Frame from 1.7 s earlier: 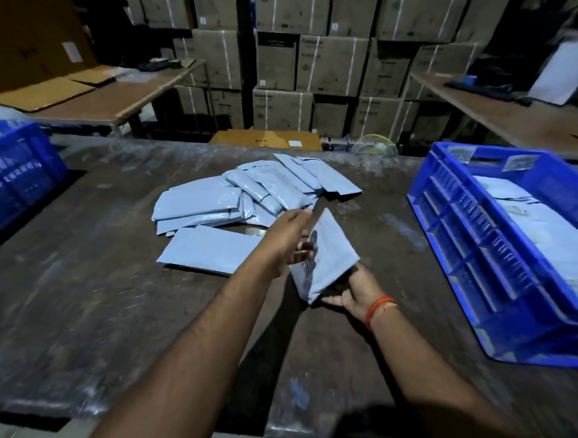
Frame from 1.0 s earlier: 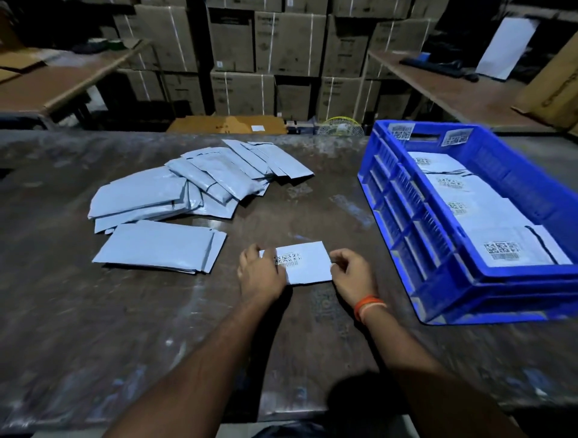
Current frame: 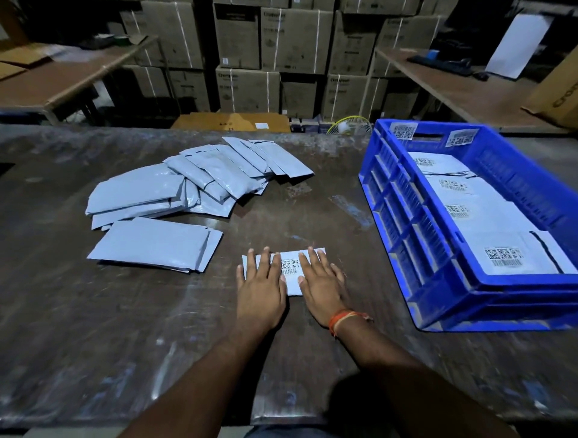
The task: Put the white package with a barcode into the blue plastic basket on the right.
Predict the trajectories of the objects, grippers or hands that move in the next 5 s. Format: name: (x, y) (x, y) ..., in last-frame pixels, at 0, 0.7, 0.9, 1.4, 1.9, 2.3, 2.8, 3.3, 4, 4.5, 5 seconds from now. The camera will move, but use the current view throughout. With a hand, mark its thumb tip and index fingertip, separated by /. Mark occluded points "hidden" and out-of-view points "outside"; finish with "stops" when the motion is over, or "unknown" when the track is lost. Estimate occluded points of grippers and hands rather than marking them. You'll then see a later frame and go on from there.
white package with barcode: (284, 272) (290, 273) (285, 272) (285, 273) (294, 267) (337, 216) (451, 181) (525, 223) (511, 249) (501, 253) (501, 253)
left hand: (280, 277)/(274, 258) (267, 264)/(258, 246) (278, 275)/(279, 252) (262, 276)/(255, 258) (266, 267)/(266, 259) (309, 209)/(311, 196) (429, 179)/(432, 168) (509, 222)/(511, 209) (495, 260)/(478, 248) (527, 235)/(500, 217) (436, 187)/(415, 170)
right hand: (303, 275)/(302, 253) (317, 268)/(322, 245) (297, 272)/(297, 247) (321, 270)/(329, 249) (312, 273)/(316, 251) (368, 224)/(365, 216) (493, 183)/(489, 175) (567, 226)/(568, 220) (549, 264)/(561, 257) (553, 228)/outside (451, 182)/(456, 184)

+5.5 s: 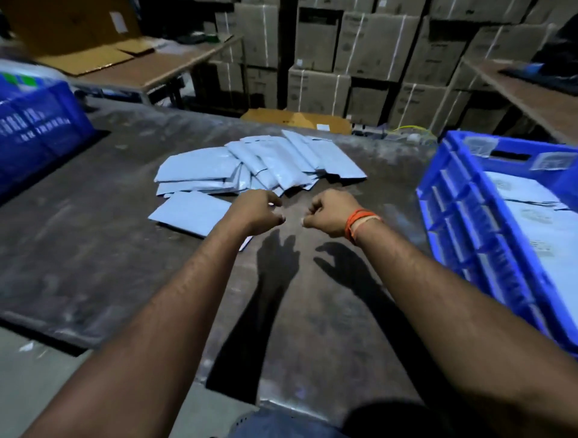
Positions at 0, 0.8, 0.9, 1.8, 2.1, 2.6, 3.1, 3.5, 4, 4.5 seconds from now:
white package with green label and black stripe: (194, 214) (207, 210) (214, 203) (316, 239) (320, 264) (325, 268) (323, 269) (322, 269) (310, 269) (185, 247)
left hand: (283, 218)/(280, 205) (219, 229)/(225, 207) (220, 208)/(230, 190) (289, 226)/(278, 216) (279, 256)/(271, 254) (309, 268)/(313, 246) (304, 268)/(310, 247) (289, 258)/(280, 243) (270, 259)/(275, 253) (124, 248)/(129, 236)
right hand: (305, 220)/(312, 222) (229, 217)/(229, 205) (239, 191)/(243, 177) (349, 258)/(365, 241) (358, 272)/(368, 250) (327, 270)/(331, 249) (327, 273)/(335, 250) (354, 276)/(373, 260) (351, 275)/(348, 264) (212, 247)/(212, 237)

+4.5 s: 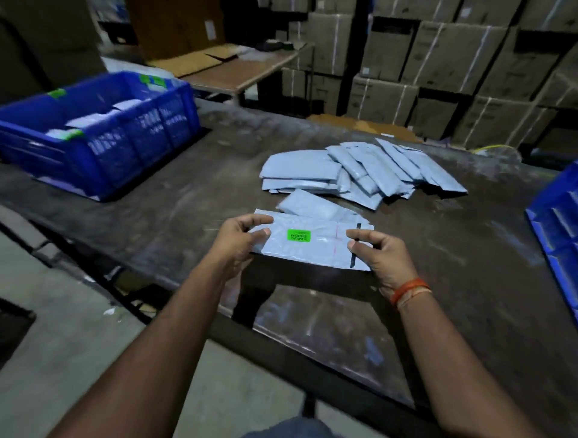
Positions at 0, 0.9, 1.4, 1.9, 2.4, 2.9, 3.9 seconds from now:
white package with green label and black stripe: (312, 240) (87, 117) (76, 77) (112, 86) (146, 108) (138, 105) (138, 105)
left hand: (269, 234)/(273, 224) (47, 109)/(53, 105) (55, 75)/(62, 70) (98, 86)/(104, 80) (129, 101)/(136, 100) (121, 84)/(134, 78) (211, 179)/(227, 169)
right hand: (348, 243)/(348, 234) (127, 117)/(127, 112) (107, 83)/(106, 77) (136, 85)/(131, 85) (167, 103)/(176, 108) (145, 85)/(150, 81) (215, 192)/(225, 182)

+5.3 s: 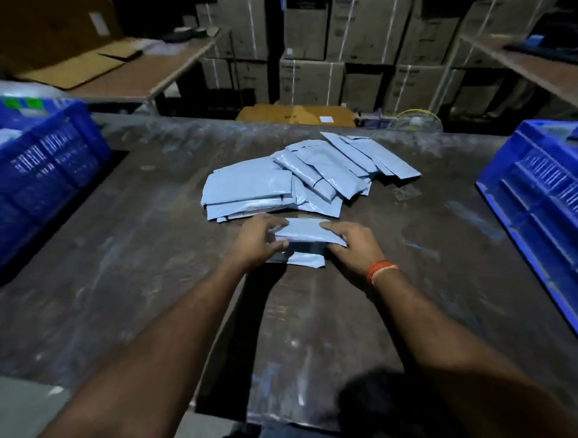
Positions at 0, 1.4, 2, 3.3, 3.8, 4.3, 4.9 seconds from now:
long white package with green label: (307, 231) (378, 298) (381, 309) (407, 305) (411, 306) (367, 283) (121, 249)
left hand: (287, 244)/(285, 224) (343, 295)/(319, 273) (414, 322)/(373, 267) (370, 303)/(352, 279) (349, 312)/(364, 306) (302, 283)/(311, 275) (57, 253)/(67, 240)
right hand: (329, 244)/(323, 226) (402, 316)/(399, 295) (429, 316)/(422, 295) (438, 318)/(431, 276) (439, 329)/(438, 288) (405, 281)/(398, 271) (195, 238)/(188, 225)

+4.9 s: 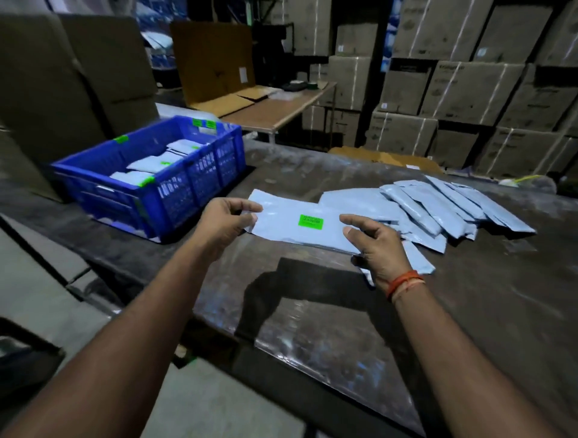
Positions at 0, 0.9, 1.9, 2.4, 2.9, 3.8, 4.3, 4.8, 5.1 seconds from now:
long white package with green label: (303, 223) (148, 137) (183, 156) (180, 150) stops
small white package with green label: (411, 260) (411, 260) (411, 260) (411, 260) (411, 260) (388, 262) (395, 266) (402, 259) (379, 274)
left hand: (254, 219)/(260, 211) (115, 137)/(120, 133) (159, 147)/(164, 147) (172, 135)/(181, 129) (233, 141)/(240, 135) (356, 249)/(367, 245) (368, 273)/(380, 260) (400, 219)/(409, 240) (369, 260)/(367, 248)
right hand: (346, 229)/(341, 219) (178, 140)/(177, 133) (201, 155)/(207, 153) (194, 135)/(196, 129) (255, 162)/(258, 152) (389, 262)/(393, 253) (406, 266)/(421, 256) (441, 236)/(413, 245) (400, 264)/(391, 268)

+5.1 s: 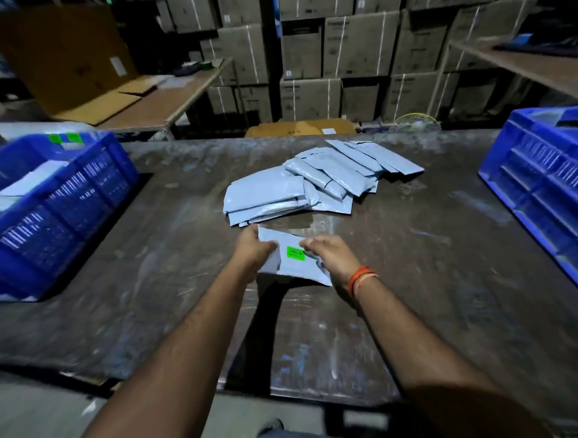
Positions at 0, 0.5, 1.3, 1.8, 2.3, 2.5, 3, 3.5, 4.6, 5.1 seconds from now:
small white package with green label: (294, 256) (293, 268) (292, 271) (295, 268) (291, 270) (290, 269) (290, 268) (245, 227) (62, 177) (62, 169)
left hand: (277, 247)/(273, 236) (274, 260)/(269, 247) (265, 278)/(262, 256) (281, 267)/(276, 244) (281, 275)/(278, 255) (277, 275)/(274, 256) (270, 272)/(257, 256) (208, 231)/(206, 222) outside outside
right hand: (304, 244)/(298, 250) (306, 261)/(304, 248) (300, 275)/(309, 251) (300, 266)/(304, 242) (303, 274)/(308, 250) (303, 274)/(310, 250) (304, 270)/(311, 252) (258, 236)/(254, 224) (38, 172)/(32, 163) (22, 162)/(16, 159)

